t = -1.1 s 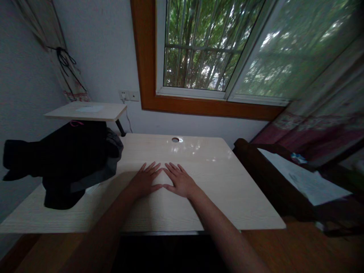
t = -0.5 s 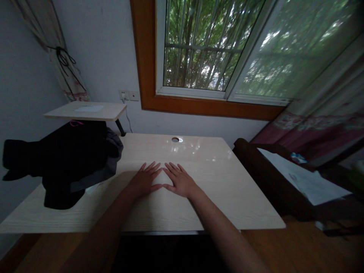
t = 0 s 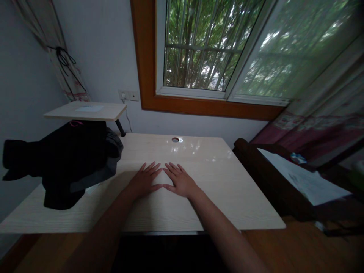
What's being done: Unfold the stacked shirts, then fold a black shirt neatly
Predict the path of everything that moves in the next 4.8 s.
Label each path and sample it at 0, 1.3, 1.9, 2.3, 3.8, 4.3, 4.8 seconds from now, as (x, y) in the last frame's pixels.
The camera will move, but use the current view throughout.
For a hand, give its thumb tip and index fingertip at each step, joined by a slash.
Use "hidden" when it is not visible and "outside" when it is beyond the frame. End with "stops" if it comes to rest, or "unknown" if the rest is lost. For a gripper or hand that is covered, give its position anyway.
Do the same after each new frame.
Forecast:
black T-shirt with pink lettering: (65, 152) (65, 152) (75, 149) (81, 148) (183, 161) (172, 168) (162, 180)
left hand: (161, 186)/(163, 170) (142, 168)/(147, 165) unknown
right hand: (165, 187)/(163, 169) (203, 160)/(201, 157) (199, 160)/(196, 158) (194, 160)/(190, 160) unknown

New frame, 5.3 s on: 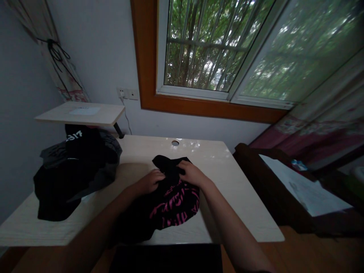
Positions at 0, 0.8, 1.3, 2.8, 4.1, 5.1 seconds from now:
black T-shirt with pink lettering: (166, 200) (161, 200) (169, 198) (166, 198) (168, 192) (168, 163)
left hand: (162, 183)/(167, 185) (149, 156)/(151, 151) (141, 184)/(143, 166) (127, 173)/(130, 171) (128, 184)/(122, 169) (136, 172)/(134, 169)

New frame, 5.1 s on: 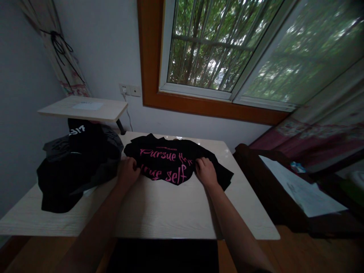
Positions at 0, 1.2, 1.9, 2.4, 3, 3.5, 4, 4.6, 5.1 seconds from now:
black T-shirt with pink lettering: (169, 161) (175, 154) (173, 153) (178, 168) (175, 175) stops
left hand: (137, 168)/(136, 166) (155, 172)/(154, 161) (153, 170)/(153, 158) (154, 174)/(152, 161) (143, 171)/(148, 161) (132, 162)/(131, 162) (150, 171)/(151, 159) (152, 176)/(155, 164) (166, 186)/(168, 170)
right hand: (197, 164)/(195, 162) (180, 171)/(185, 159) (181, 162)/(180, 159) (194, 172)/(189, 174) (193, 176)/(189, 170) (198, 169)/(194, 164) stops

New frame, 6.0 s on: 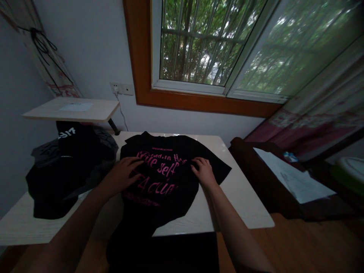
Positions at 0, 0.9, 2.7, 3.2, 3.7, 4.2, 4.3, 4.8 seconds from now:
black T-shirt with pink lettering: (160, 184) (164, 203) (163, 211) (163, 212) (162, 210) (163, 212) (163, 212) (163, 205)
left hand: (139, 174)/(143, 163) (145, 192)/(151, 191) (105, 172)/(108, 164) (125, 165)/(127, 160) (119, 159)/(119, 156) (126, 162)/(131, 155) (129, 162)/(137, 155) (136, 146)/(136, 146)
right hand: (193, 166)/(192, 161) (202, 177)/(198, 175) (199, 170)/(202, 176) (212, 163)/(213, 156) (223, 161)/(224, 161) (207, 163)/(204, 154) (195, 166)/(190, 157) (187, 151)/(186, 150)

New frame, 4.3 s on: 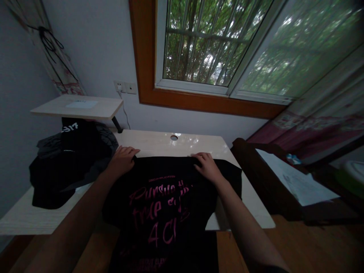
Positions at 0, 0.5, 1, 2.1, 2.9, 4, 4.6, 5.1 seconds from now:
black T-shirt with pink lettering: (164, 209) (164, 203) (164, 201) (163, 202) (164, 203) (171, 196) stops
left hand: (132, 160)/(140, 153) (139, 144)/(138, 144) (152, 149)/(152, 147) (145, 162)/(144, 158) (134, 181)/(132, 170) (117, 162)/(119, 152) (118, 153)/(115, 151) (96, 149)/(85, 140)
right hand: (197, 165)/(192, 156) (189, 150)/(188, 150) (183, 156)/(180, 153) (197, 163)/(198, 158) (208, 169)/(211, 171) (215, 155)/(218, 156) stops

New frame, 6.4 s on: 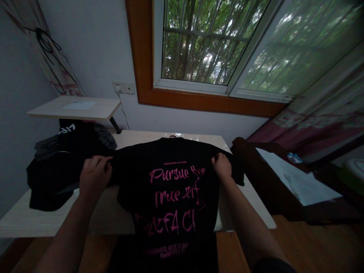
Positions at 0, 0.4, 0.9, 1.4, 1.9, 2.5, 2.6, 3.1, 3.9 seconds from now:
black T-shirt with pink lettering: (169, 197) (169, 198) (167, 194) (167, 188) (165, 180) (165, 178) (165, 178) (165, 179) (165, 174)
left hand: (110, 164)/(111, 158) (129, 172)/(126, 165) (127, 163)/(125, 155) (132, 153)/(129, 146) (132, 145)/(131, 147) (132, 149)/(132, 145) (133, 153)/(134, 149) (130, 163)/(133, 157) (133, 149)/(135, 143)
right hand: (214, 158)/(217, 156) (206, 167)/(207, 165) (198, 173)/(197, 167) (193, 170)/(192, 164) (187, 160)/(186, 155) (186, 158)/(186, 153) (188, 160)/(188, 154) (200, 168)/(199, 161) (190, 150)/(191, 145)

